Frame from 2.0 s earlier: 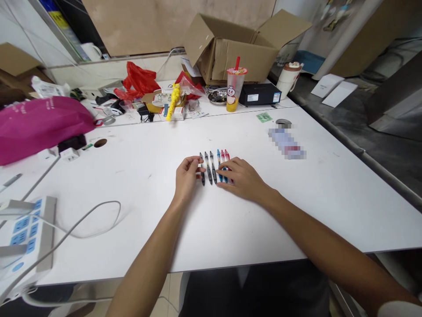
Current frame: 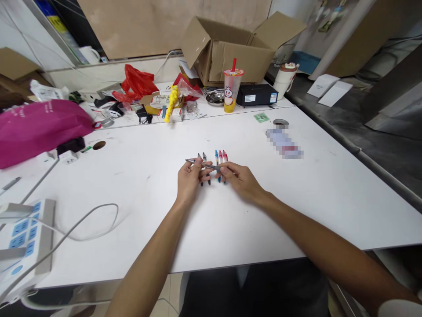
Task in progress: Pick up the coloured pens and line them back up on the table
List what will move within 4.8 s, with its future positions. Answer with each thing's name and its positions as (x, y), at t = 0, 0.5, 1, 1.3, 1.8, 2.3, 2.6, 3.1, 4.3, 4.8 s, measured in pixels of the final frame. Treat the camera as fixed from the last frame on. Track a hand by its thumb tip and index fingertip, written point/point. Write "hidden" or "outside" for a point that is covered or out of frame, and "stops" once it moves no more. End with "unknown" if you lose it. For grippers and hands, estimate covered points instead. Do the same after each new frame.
black pen: (206, 166) (206, 166) (206, 165) (207, 168) (203, 165) (194, 163) (196, 162) (198, 163) stops
left hand: (202, 156)/(203, 162) (201, 157)/(202, 161) (199, 156)/(201, 162) (198, 155)/(207, 165) (188, 156)/(199, 163) (179, 156)/(184, 162) (184, 153)/(186, 161) (187, 154)/(189, 160) (193, 154)/(194, 160) (190, 154)/(192, 160)
right hand: (221, 170)/(215, 171) (222, 168)/(221, 163) (220, 169)/(220, 167) (221, 173)/(218, 164) (223, 168)/(220, 161) (238, 152)/(242, 155) (229, 161)/(226, 160) (224, 164)/(226, 171) (226, 161)/(223, 163) (225, 169)/(220, 165)

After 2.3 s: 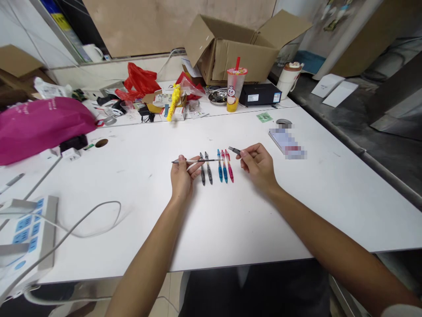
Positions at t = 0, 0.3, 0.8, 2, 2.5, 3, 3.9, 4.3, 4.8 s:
black pen: (196, 161) (199, 161) (201, 162) (204, 161) (204, 162) (210, 164) (210, 166) stops
left hand: (181, 154)/(186, 161) (187, 152)/(189, 159) (189, 152)/(192, 158) (195, 152)/(196, 159) (193, 152)/(194, 159) (201, 155)/(201, 160) (205, 157)/(202, 160) stops
right hand: (241, 151)/(245, 154) (232, 160)/(229, 159) (227, 163)/(229, 170) (229, 160)/(225, 162) (227, 168)/(222, 164) (226, 171)/(220, 164) (222, 172)/(222, 173) (221, 170)/(223, 177) (220, 172)/(222, 179)

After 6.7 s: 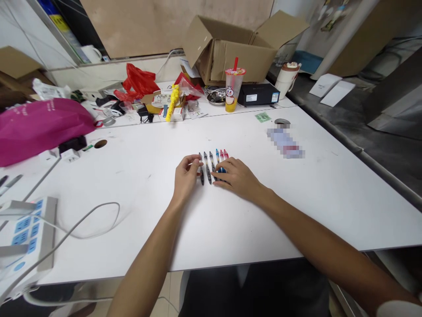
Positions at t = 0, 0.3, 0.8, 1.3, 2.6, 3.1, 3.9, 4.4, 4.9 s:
black pen: (208, 167) (208, 167) (208, 166) (213, 153) (209, 164) (208, 165) (197, 160) (198, 162) (190, 158)
left hand: (199, 159)/(201, 158) (199, 160)/(201, 159) (198, 159)/(201, 160) (195, 154)/(201, 157) (201, 155)/(203, 161) (196, 154)/(203, 164) (183, 152)/(189, 161) (186, 152)/(193, 160) (179, 150)/(185, 158)
right hand: (214, 183)/(211, 178) (213, 183)/(212, 176) (210, 181)/(204, 178) (226, 165)/(221, 161) (222, 168)/(223, 159) (222, 169)/(221, 167) (235, 156)/(232, 155) (226, 161)/(227, 166) (231, 158)/(231, 163)

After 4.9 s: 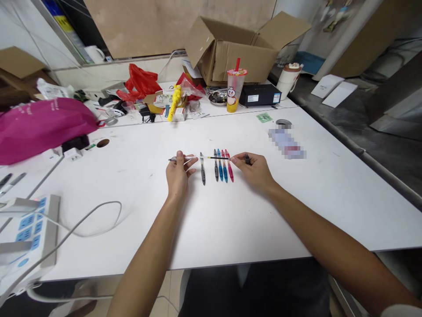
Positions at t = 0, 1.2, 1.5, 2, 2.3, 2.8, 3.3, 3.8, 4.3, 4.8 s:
black pen: (191, 158) (202, 160) (206, 162) (212, 166) (211, 165) (211, 165) (210, 167) (212, 171) (207, 174) (209, 168)
left hand: (181, 149)/(186, 157) (192, 151)/(195, 159) (195, 152)/(197, 159) (205, 157)/(207, 163) (207, 157)/(207, 162) (205, 157)/(203, 161) (208, 158)/(204, 161) (208, 160)/(205, 157) (203, 158)/(197, 153) (210, 155)/(206, 146)
right hand: (232, 158)/(232, 163) (229, 164)/(226, 164) (227, 168)/(223, 165) (223, 172)/(222, 167) (224, 169)/(222, 168) (223, 170)/(224, 175) (220, 171)/(220, 178) (220, 170)/(217, 184) (227, 162)/(221, 165) (227, 165)/(222, 162)

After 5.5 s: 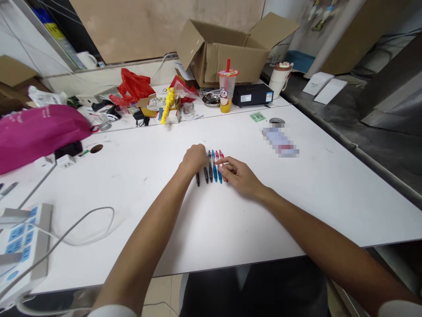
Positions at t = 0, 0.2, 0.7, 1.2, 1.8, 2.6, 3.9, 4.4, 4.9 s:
black pen: (198, 174) (198, 174) (198, 174) (197, 170) (195, 163) (203, 168) (197, 169) (190, 168) (179, 166)
left hand: (205, 160)/(205, 159) (205, 162)/(205, 161) (205, 163)/(206, 161) (201, 162)/(197, 163) (195, 152)/(193, 157) (196, 161)/(195, 167) (191, 161)/(196, 167) (181, 164)/(188, 164) (173, 163)/(176, 166)
right hand: (220, 169)/(216, 166) (219, 169)/(215, 167) (219, 171)/(215, 170) (219, 171)/(215, 171) (216, 173)/(212, 176) (214, 173)/(216, 171) (216, 172)/(212, 174) (220, 167)/(217, 163) (237, 149)/(240, 151)

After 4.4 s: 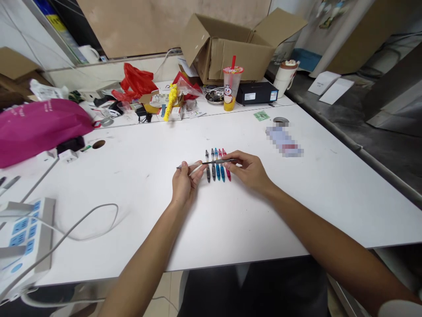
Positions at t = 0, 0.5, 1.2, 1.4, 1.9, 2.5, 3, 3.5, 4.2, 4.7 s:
black pen: (199, 165) (190, 162) (197, 163) (192, 162) (182, 162) (204, 165) (198, 164) (202, 165) (206, 167) (206, 166)
left hand: (185, 162)/(191, 162) (176, 160)/(180, 163) (186, 157)/(187, 163) (180, 157)/(184, 161) (173, 157)/(177, 160) (194, 158)/(195, 164) (186, 157)/(188, 162) (190, 156)/(191, 162) (200, 159)/(198, 164) (198, 159)/(197, 164)
right hand: (224, 165)/(221, 161) (242, 147)/(244, 149) (225, 161)/(228, 167) (226, 159)/(233, 169) (229, 158)/(232, 165) (221, 166)/(222, 169) (226, 167)/(220, 163) (224, 170)/(218, 167) (220, 169)/(220, 174) (220, 170)/(219, 171)

